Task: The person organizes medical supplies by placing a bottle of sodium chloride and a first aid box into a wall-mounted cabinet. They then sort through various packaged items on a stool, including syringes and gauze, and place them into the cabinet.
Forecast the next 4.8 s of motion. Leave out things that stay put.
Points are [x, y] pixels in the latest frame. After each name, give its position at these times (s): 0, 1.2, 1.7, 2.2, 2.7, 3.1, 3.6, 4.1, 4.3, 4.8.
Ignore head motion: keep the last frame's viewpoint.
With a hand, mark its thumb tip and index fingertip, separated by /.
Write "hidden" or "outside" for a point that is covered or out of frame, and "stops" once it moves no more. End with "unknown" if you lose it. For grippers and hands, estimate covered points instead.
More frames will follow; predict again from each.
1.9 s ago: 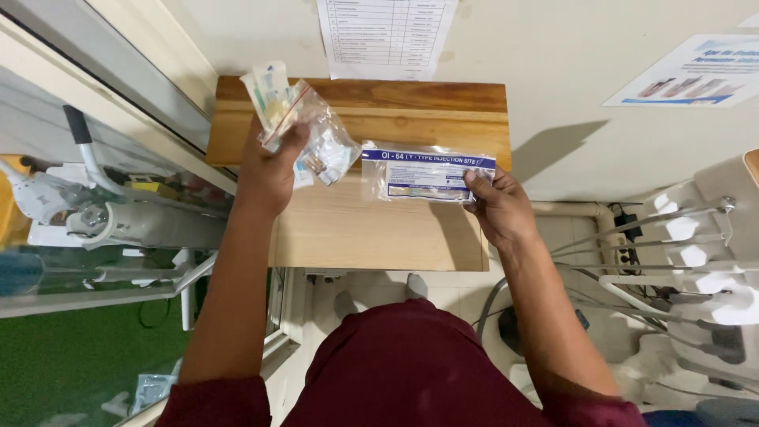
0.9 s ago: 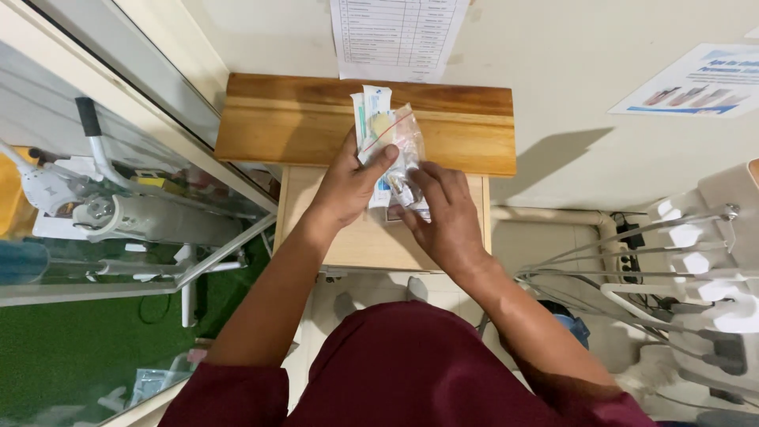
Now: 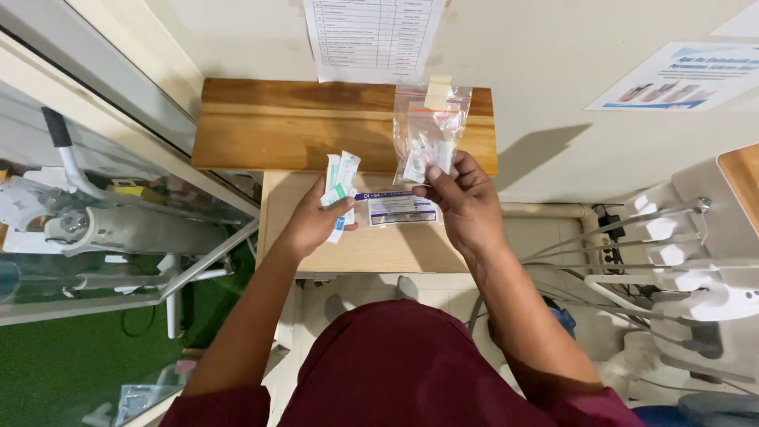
clear zip bag of vials and gauze: [429, 135] [434, 135] [430, 165] [433, 167] [445, 176] [444, 162] [469, 159] [481, 167] [478, 162] [463, 151]
syringe packet with blue label: [344, 192] [323, 215] stops
syringe packet with green label: [332, 178] [318, 213] stops
green and white swab sachet: [336, 196] [328, 217] stops
left hand: [350, 199]/[346, 175] [421, 173]/[381, 129] [419, 195]/[416, 177] [414, 193]/[412, 177] [415, 213]/[423, 185] [401, 184]/[400, 141] [417, 193]/[418, 169] [418, 200]/[427, 185] [418, 197]/[429, 182] [408, 197]/[417, 166]
right hand: [435, 170]/[436, 160] [440, 169]/[441, 154] [458, 149]/[486, 113] [449, 149]/[454, 132] [460, 134]/[462, 141] [465, 134]/[465, 127] [454, 175]/[456, 165] [477, 181]/[468, 156] [477, 178]/[466, 159] [458, 178]/[457, 161]

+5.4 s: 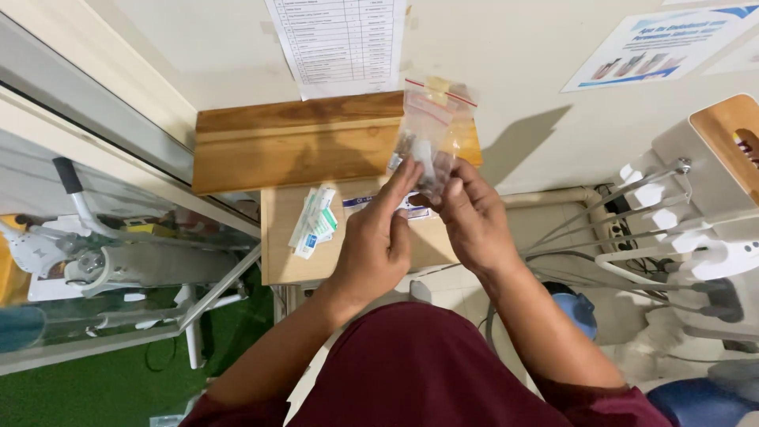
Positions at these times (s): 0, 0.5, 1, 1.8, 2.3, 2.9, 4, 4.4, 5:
clear zip bag of vials and gauze: [429, 140] [416, 155] [417, 188] [425, 194] [432, 184] stops
syringe packet with blue label: [315, 224] [315, 224] [327, 199] [340, 198] [358, 180] [381, 160] [401, 216] [399, 208] [409, 241]
syringe packet with green label: [304, 218] [304, 218] hidden hidden [341, 167] [358, 185] [319, 188] [336, 190] [357, 169]
green and white swab sachet: [324, 223] [332, 216] [337, 211] [338, 190] [356, 185] [356, 183] [330, 196] [341, 189] [354, 180]
white printed swab sachet: hidden hidden hidden hidden hidden [382, 181] [349, 194] [367, 191] [395, 204]
left hand: [401, 215]/[407, 156] [388, 187]/[373, 145] [332, 202]/[317, 178] [338, 200]/[335, 203] [359, 196]/[362, 189] [359, 194]/[373, 187] [331, 207]/[342, 192] [344, 207]/[349, 186] [354, 191]/[359, 190]
right hand: [454, 178]/[428, 161] [434, 182]/[414, 172] [433, 196]/[431, 200] [434, 214]/[444, 193] [370, 213]/[377, 193] [399, 185]/[400, 181] [425, 196]/[419, 199] [431, 197]/[420, 183] [404, 210]/[406, 210]

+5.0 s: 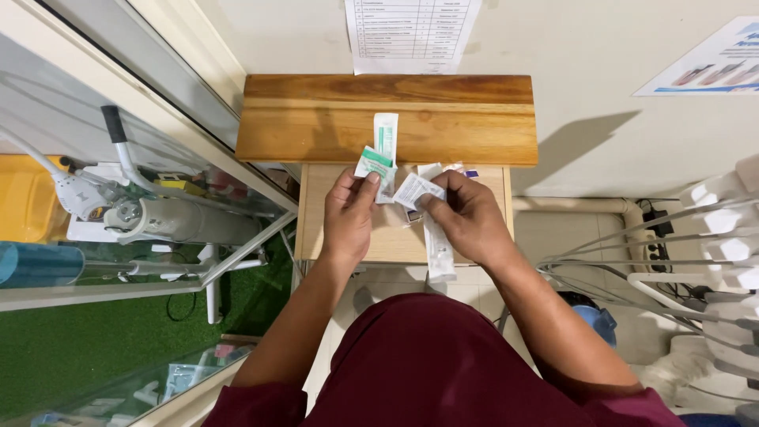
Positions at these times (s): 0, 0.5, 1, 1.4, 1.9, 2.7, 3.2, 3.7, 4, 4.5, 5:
clear zip bag of vials and gauze: [453, 171] [453, 171] [453, 171] [453, 171] [453, 171] [453, 171] [453, 171] [453, 171] [436, 202] [420, 197] [423, 191]
syringe packet with blue label: [436, 231] [439, 234] [443, 232] [454, 226] [453, 231] [462, 196] [443, 173] [385, 169] [344, 185] [344, 197] [344, 182]
syringe packet with green label: [385, 154] [424, 167] [430, 155] [439, 158] [429, 164] [409, 161] [427, 157] [367, 161] [330, 182] [332, 193] [329, 181]
green and white swab sachet: [375, 166] [407, 176] [397, 158] [353, 187] [339, 194] stops
white printed swab sachet: [416, 192] [427, 194] [413, 179] [364, 196] hidden hidden hidden hidden hidden hidden hidden
left hand: [374, 177]/[378, 177] [401, 194]/[408, 189] [396, 177]/[403, 169] [354, 193]/[352, 198] [421, 188]/[415, 164] [413, 181]/[420, 159] [423, 185]/[430, 158] [374, 186]/[372, 163] [332, 201]/[324, 180] [333, 209]/[319, 189] [338, 208]/[334, 184]
right hand: [426, 199]/[427, 199] [420, 194]/[417, 191] [420, 197]/[427, 192] [432, 188]/[436, 190] [425, 196]/[427, 198] [463, 189]/[481, 172] [440, 178]/[469, 154] [455, 164]/[468, 162] [441, 210]/[463, 190] [418, 218]/[442, 192] [424, 208]/[446, 203]

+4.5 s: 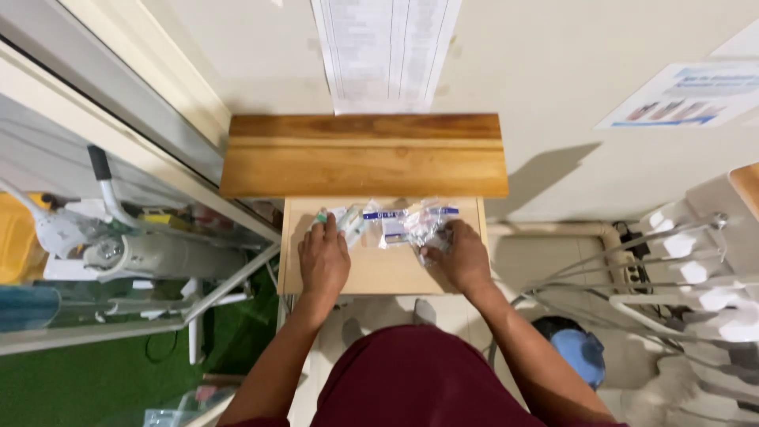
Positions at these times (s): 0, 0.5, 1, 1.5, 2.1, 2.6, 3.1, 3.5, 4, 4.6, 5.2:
blue-striped injection site packet: [406, 225] [406, 225] [406, 225] [406, 225] [406, 225] [406, 225] [406, 225] [425, 211] [447, 219] [711, 411] hidden
clear zip bag of vials and gauze: [429, 230] [432, 225] [442, 215] [446, 230] [464, 186] [426, 193] [408, 206] [378, 288] stops
syringe packet with blue label: [353, 225] [354, 211] [360, 203] [366, 189] [357, 192] [373, 202] [364, 194] [375, 204] [373, 205] hidden hidden
syringe packet with green label: [343, 221] [340, 209] [342, 200] [351, 189] [347, 189] [365, 205] [355, 197] [365, 202] [362, 201] hidden hidden
left hand: [342, 236]/[330, 216] [347, 235]/[344, 212] [350, 225]/[348, 206] [350, 205]/[346, 186] [351, 203]/[345, 190] [376, 218]/[359, 200] [368, 212]/[358, 202] [364, 218]/[351, 198] [360, 221]/[345, 194] [445, 221]/[443, 206] [436, 244]/[433, 230]
right hand: [424, 250]/[448, 226] [430, 241]/[451, 237] [451, 234]/[453, 226] [466, 242]/[461, 235] [475, 208]/[480, 202] [439, 212]/[443, 203] [419, 225]/[425, 208] [460, 227]/[475, 194] [459, 243]/[473, 213] [505, 255]/[536, 214] [550, 264]/[568, 222]

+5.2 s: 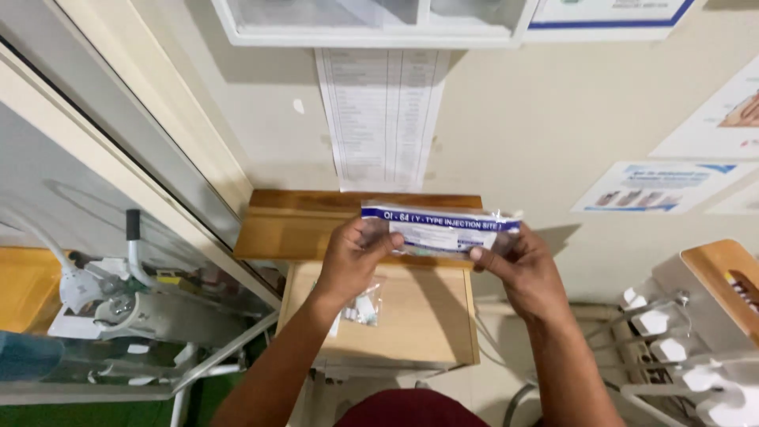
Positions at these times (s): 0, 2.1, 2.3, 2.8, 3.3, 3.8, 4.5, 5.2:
blue-striped injection site packet: [439, 232] [395, 3] outside outside [312, 8] [335, 13] [331, 9] [330, 9]
left hand: [396, 238]/[395, 229] [399, 287]/[403, 280] [400, 224]/[406, 220] [403, 185]/[406, 181] [403, 186]/[407, 180] [398, 198]/[405, 184] [398, 201]/[405, 187] [395, 203]/[400, 194]
right hand: [475, 249]/[487, 219] [471, 40]/[484, 36] [449, 39]/[463, 36] [404, 28]/outside [396, 45]/[396, 29] [407, 67]/[413, 43] [374, 50]/[391, 14] [388, 68]/[376, 41]

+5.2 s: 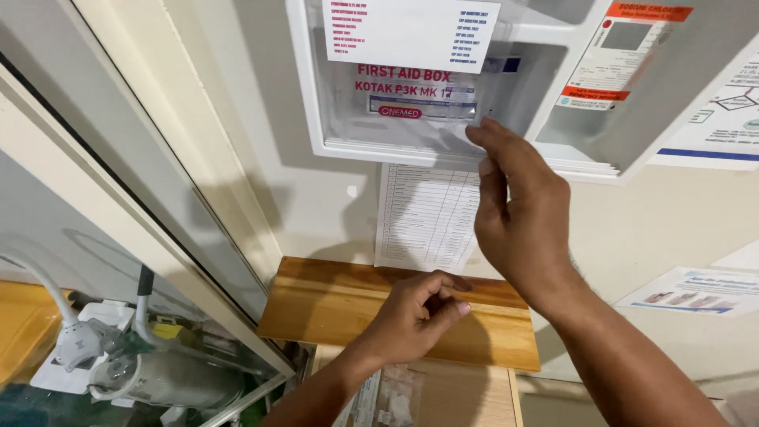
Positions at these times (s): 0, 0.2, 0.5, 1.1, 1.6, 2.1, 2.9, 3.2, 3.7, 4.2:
clear zip bag of vials and gauze: [400, 397] [400, 397] [400, 397] [400, 397] [451, 314] [438, 328] [469, 319] [468, 331] [471, 343] [478, 371]
syringe packet with blue label: [366, 400] [366, 400] [366, 400] [366, 400] [428, 305] [422, 316] [415, 329] [426, 315] [431, 331] [475, 324]
syringe packet with green label: hidden hidden hidden hidden hidden hidden hidden hidden [423, 333] [467, 323]
left hand: [468, 308]/[467, 292] [468, 313]/[469, 298] [458, 306]/[457, 291] [410, 297]/[403, 281] [419, 317]/[407, 296] [423, 326]/[422, 293] [428, 291]/[418, 278] [432, 345]/[412, 310] [427, 330]/[423, 324] [468, 324]/[474, 312]
right hand: [489, 160]/[478, 130] [450, 194]/[444, 143] [456, 205]/[454, 152] [469, 301]/[468, 292] [446, 330]/[468, 300] [440, 352]/[443, 312] [471, 328]/[476, 327] [470, 343]/[484, 328] [468, 326]/[474, 315] [499, 299]/[501, 309]

